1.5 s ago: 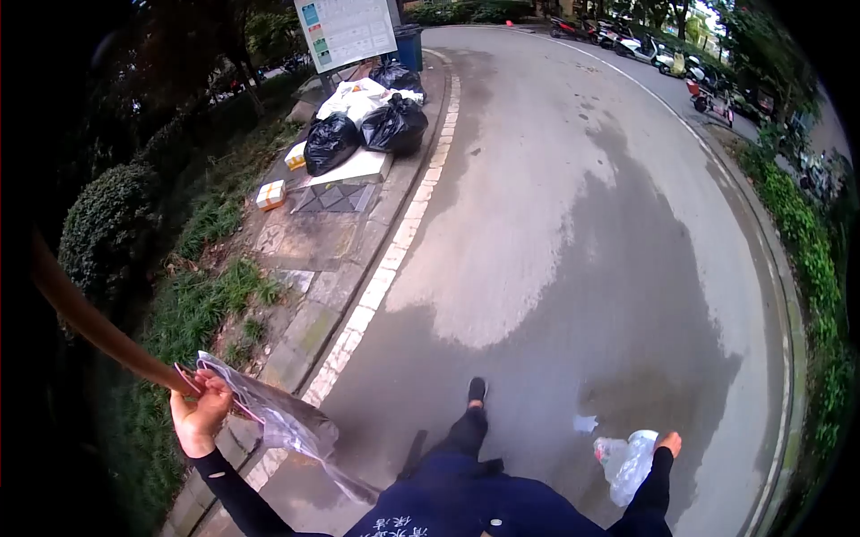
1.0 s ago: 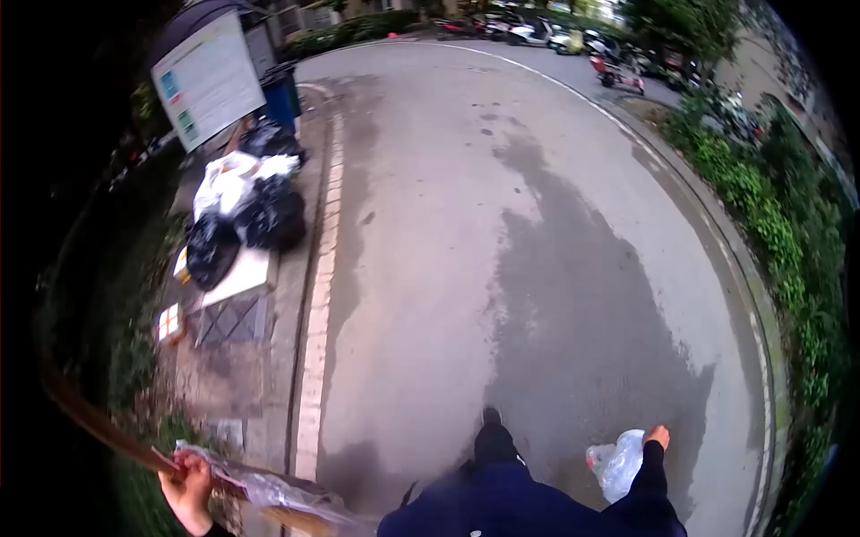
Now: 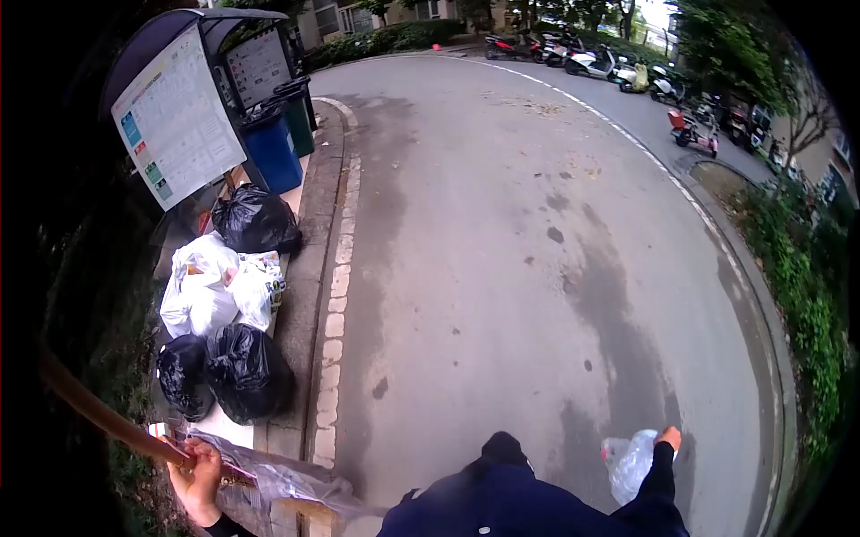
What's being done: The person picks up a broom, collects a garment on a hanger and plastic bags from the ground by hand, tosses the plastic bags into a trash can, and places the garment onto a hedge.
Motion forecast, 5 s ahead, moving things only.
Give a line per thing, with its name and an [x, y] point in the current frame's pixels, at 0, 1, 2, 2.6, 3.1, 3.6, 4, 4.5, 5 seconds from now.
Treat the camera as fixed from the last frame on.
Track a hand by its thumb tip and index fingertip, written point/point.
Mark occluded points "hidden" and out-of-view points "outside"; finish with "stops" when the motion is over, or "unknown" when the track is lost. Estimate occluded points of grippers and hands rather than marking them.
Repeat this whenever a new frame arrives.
straw broom with bamboo handle: [161, 451] [284, 132] [316, 71] [311, 61] [308, 53] [307, 53] [313, 55] [328, 52] [350, 48]
lavender dress on pink hanger: [285, 481] [335, 151] [342, 91] [325, 79] [314, 75] [319, 70] [324, 60] [339, 65] [399, 34]
bunch of clear plastic bags: [629, 465] [498, 149] [409, 91] [348, 79] [293, 77] [293, 83] [293, 83] hidden hidden
left hand: [171, 447]/[176, 441] [284, 133]/[285, 133] [316, 71]/[314, 73] [312, 62]/[310, 64] [309, 57]/[307, 61] [309, 57]/[308, 60] [312, 54]/[312, 56] [327, 52]/[328, 53] [349, 48]/[350, 48]
right hand: [664, 435]/[665, 434] [508, 134]/[508, 134] [408, 83]/[407, 83] [342, 72]/[341, 72] [296, 69]/[295, 68] [306, 76]/[304, 76] [325, 56]/[320, 58] [338, 55]/[338, 56] [398, 39]/[399, 39]

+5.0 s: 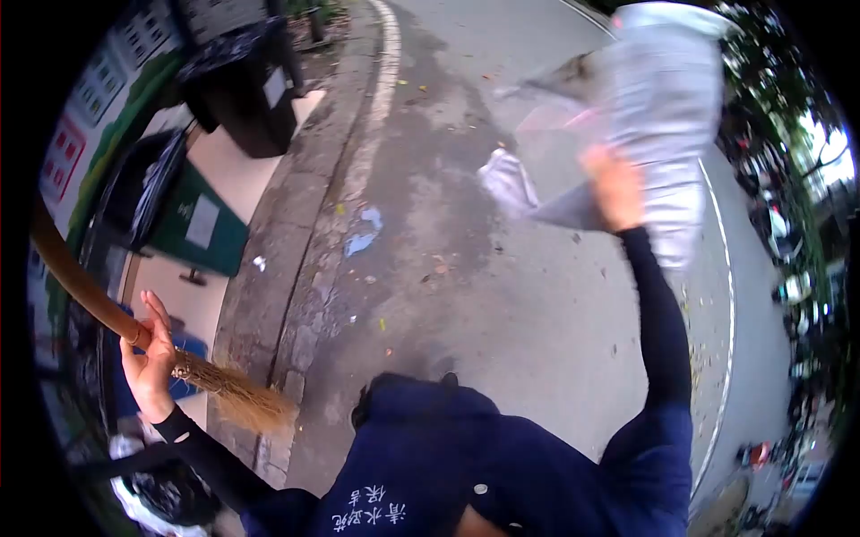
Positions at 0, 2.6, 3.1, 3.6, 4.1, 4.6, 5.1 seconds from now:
straw broom with bamboo handle: [132, 330] outside outside outside outside outside outside
lavender dress on pink hanger: [652, 134] [684, 59] [669, 51] [680, 39] [674, 21] [666, 13] [666, 13]
left hand: [126, 327]/[133, 316] outside outside outside outside outside outside
right hand: [612, 179]/[619, 181] [701, 56]/[700, 58] [692, 43]/[692, 45] [688, 32]/[688, 34] [682, 16]/[682, 18] [675, 11]/[675, 12] [674, 10]/[674, 11]

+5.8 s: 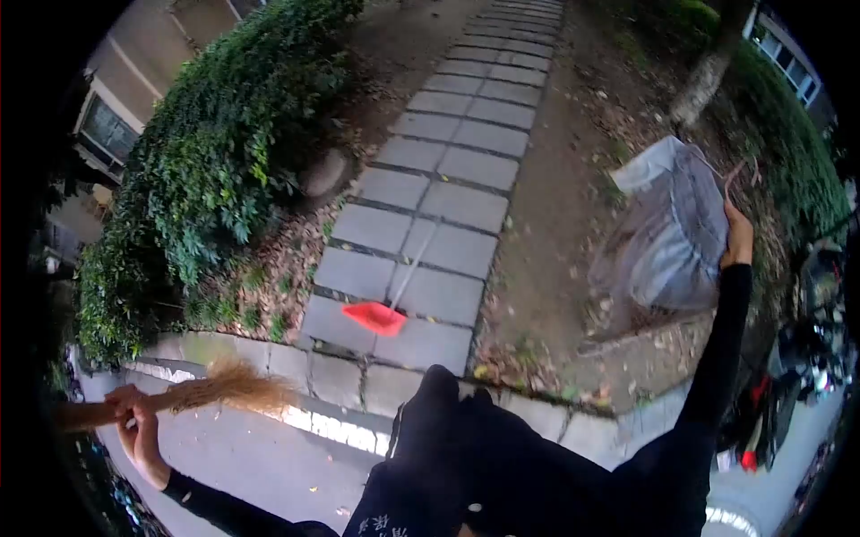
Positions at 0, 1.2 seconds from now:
straw broom with bamboo handle: [155, 401] [322, 21]
lavender dress on pink hanger: [665, 244] outside
left hand: [118, 409]/[115, 400] [308, 11]/[306, 11]
right hand: [728, 202]/[719, 201] outside

